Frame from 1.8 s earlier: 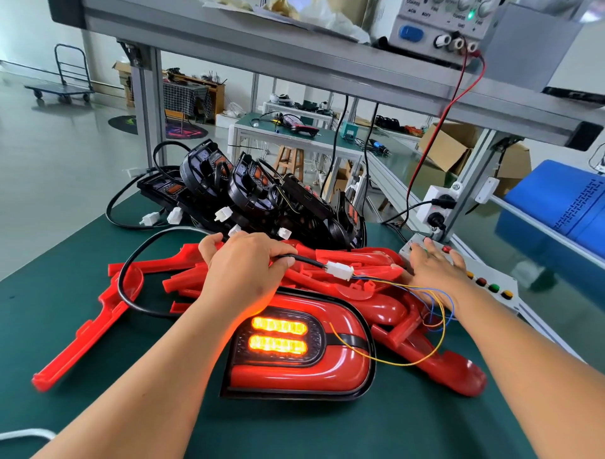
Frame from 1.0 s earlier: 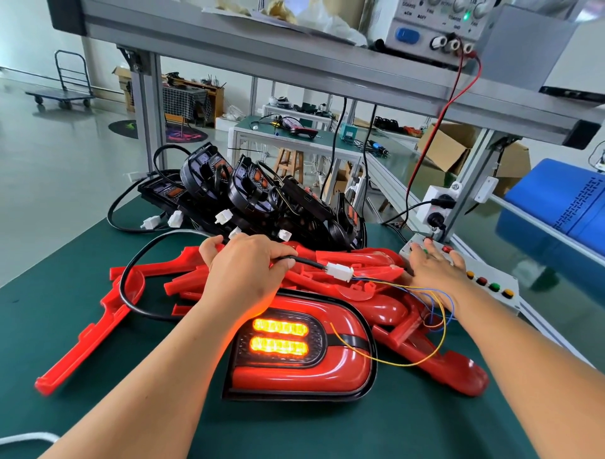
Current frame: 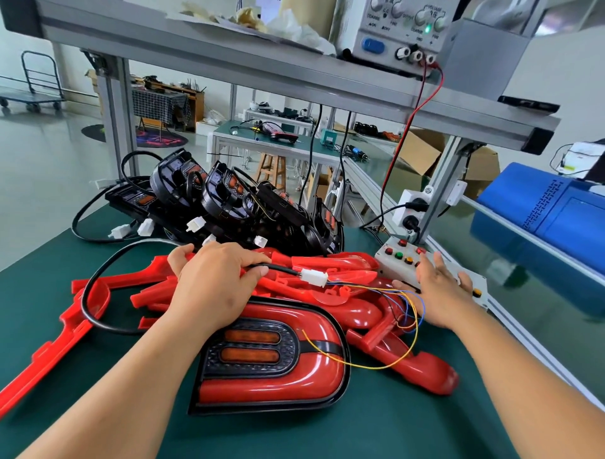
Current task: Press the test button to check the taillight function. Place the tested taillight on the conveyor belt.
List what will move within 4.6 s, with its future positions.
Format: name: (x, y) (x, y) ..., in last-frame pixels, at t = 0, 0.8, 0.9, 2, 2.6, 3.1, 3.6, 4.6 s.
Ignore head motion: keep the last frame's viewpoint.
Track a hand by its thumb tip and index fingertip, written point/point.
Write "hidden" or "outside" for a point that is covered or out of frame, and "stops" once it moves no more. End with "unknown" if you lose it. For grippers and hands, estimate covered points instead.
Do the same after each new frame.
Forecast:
red and black taillight with cable: (271, 356) (271, 356) (271, 356) (271, 356) (268, 376) (252, 341) (279, 225) (335, 246)
colored test wires with white connector: (392, 312) (392, 312) (392, 312) (413, 338) (430, 343) stops
left hand: (263, 254)/(269, 252) (261, 254)/(270, 252) (261, 255)/(270, 253) (277, 227)/(287, 225) (193, 56)/(207, 56) (121, 95)/(137, 93) (201, 239)/(196, 228) (299, 252)/(291, 202)
right hand: (392, 282)/(418, 261) (380, 279)/(407, 256) (379, 278)/(406, 257) (346, 278)/(348, 255) (256, 423)/(266, 289) (244, 423)/(272, 269) (243, 287)/(292, 205) (374, 226)/(356, 226)

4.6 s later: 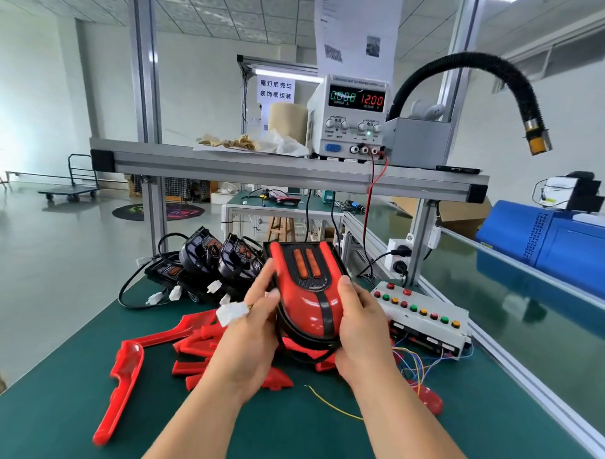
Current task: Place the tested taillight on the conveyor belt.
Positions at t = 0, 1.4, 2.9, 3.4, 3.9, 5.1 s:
red and black taillight with cable: (308, 292) (578, 272) outside outside outside hidden
left hand: (285, 299)/(279, 264) (540, 260)/(545, 263) (595, 314)/outside outside outside (582, 359)/(569, 332)
right hand: (340, 275)/(330, 276) (598, 272)/(596, 267) outside unknown

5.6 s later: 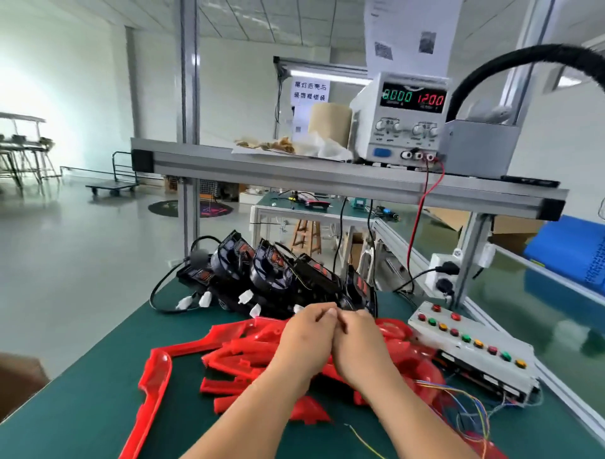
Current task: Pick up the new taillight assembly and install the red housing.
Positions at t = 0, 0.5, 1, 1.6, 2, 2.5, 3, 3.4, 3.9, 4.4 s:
black taillight assembly with amber strips: (317, 282) (317, 277) (317, 276) (310, 257) (311, 257) (314, 347) (328, 404) (334, 387) (348, 389) (373, 363)
curved red housing piece: (148, 402) (148, 402) (148, 402) (148, 402) (148, 402) (148, 402) (156, 390) (238, 302) (239, 307) (251, 321)
left hand: (331, 312)/(349, 314) (316, 281)/(311, 267) (309, 268)/(297, 271) (315, 250)/(298, 259) (292, 252)/(299, 259) (256, 288)/(252, 310) (150, 413)/(150, 396) (231, 309)/(244, 305) (217, 316)/(231, 316) (238, 334)/(235, 329)
right hand: (335, 312)/(323, 318) (332, 289)/(336, 285) (329, 287)/(326, 284) (319, 275)/(320, 268) (333, 251)/(336, 243) (339, 315)/(336, 332) (345, 366)/(335, 382) (357, 353)/(347, 373) (383, 346)/(374, 378) (406, 335)/(379, 347)

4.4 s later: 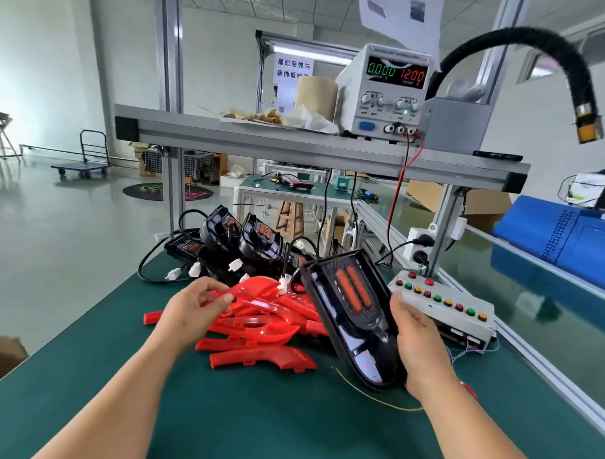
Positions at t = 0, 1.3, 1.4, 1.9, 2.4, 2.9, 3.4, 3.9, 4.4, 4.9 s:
black taillight assembly with amber strips: (357, 317) (294, 381) (293, 380) (294, 379) (294, 380) (293, 376) (294, 370) (288, 363) (291, 359) (296, 357)
curved red housing piece: (241, 291) (296, 340) (295, 340) (296, 339) (298, 343) (297, 342) (294, 336) (294, 331) (297, 328) (300, 326)
left hand: (231, 296)/(229, 292) (298, 337)/(305, 324) (296, 335)/(304, 323) (293, 336)/(300, 325) (298, 339)/(308, 325) (303, 339)/(309, 323) (273, 333)/(284, 315) (272, 320)/(279, 310) (270, 309)/(277, 295) (276, 311)/(278, 301)
right hand: (387, 290)/(363, 301) (339, 331)/(324, 334) (337, 331)/(324, 332) (335, 329)/(319, 330) (331, 335)/(319, 332) (330, 336)/(318, 332) (331, 337)/(324, 327) (322, 342)/(319, 326) (325, 337)/(316, 333) (333, 334)/(322, 328)

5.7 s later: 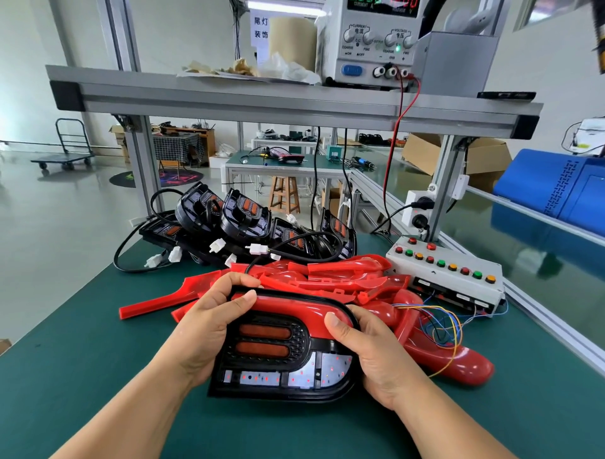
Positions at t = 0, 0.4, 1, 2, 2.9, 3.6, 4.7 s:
black taillight assembly with amber strips: (285, 344) (285, 344) (288, 347) (281, 323) (282, 331) (288, 350) (290, 353)
curved red housing piece: (293, 308) (293, 307) (297, 310) (288, 288) (289, 298) (261, 317) (292, 322)
curved red housing piece: hidden hidden hidden hidden (372, 316) (374, 282) (294, 373)
left hand: (257, 296)/(260, 285) (264, 293)/(261, 286) (266, 297)/(260, 290) (241, 276)/(244, 266) (247, 279)/(243, 267) (389, 295)/(390, 265) (283, 374)/(288, 347)
right hand: (322, 313)/(312, 307) (324, 309)/(312, 306) (328, 316)/(318, 306) (361, 294)/(365, 312) (382, 324)/(395, 333) (380, 231)/(362, 282) (346, 333)/(352, 358)

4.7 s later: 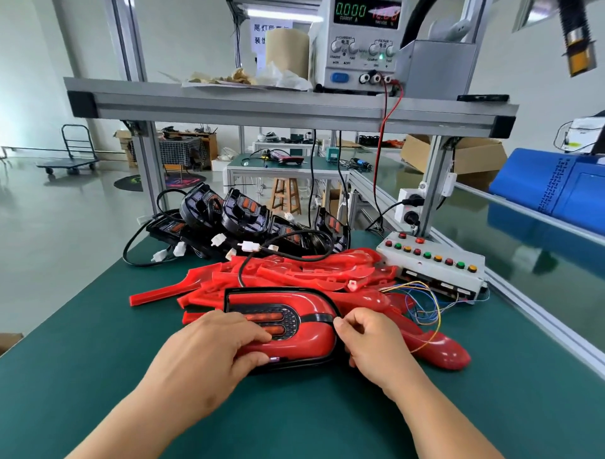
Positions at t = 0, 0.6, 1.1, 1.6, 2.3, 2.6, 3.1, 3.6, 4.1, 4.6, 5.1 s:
black taillight assembly with amber strips: (282, 327) (283, 327) (282, 327) (281, 326) (284, 324) (285, 310) (296, 301) (295, 302) (295, 302) (298, 308) (286, 323)
curved red housing piece: (284, 301) (286, 301) (284, 300) (283, 299) (288, 295) (289, 279) (302, 272) (300, 274) (300, 274) (304, 280) (289, 293)
curved red housing piece: (286, 348) (288, 349) (285, 350) (284, 350) (286, 349) (287, 339) (298, 330) (297, 331) (297, 329) (299, 335) (287, 352)
left hand: (275, 346)/(280, 324) (273, 360)/(274, 355) (266, 360)/(249, 300) (264, 364)/(264, 345) (250, 354)/(250, 312) (250, 344)/(244, 287) (270, 327)/(272, 310) (264, 334)/(272, 311) (249, 325)/(266, 308) (250, 330)/(267, 317) (235, 321)/(235, 326)
right hand: (334, 316)/(340, 337) (336, 316)/(342, 336) (324, 321)/(346, 342) (323, 322)/(347, 345) (321, 325)/(327, 319) (329, 320)/(324, 316) (336, 312)/(335, 298) (336, 314)/(336, 302) (338, 308)/(330, 299) (338, 313)/(335, 303) (334, 313)/(338, 331)

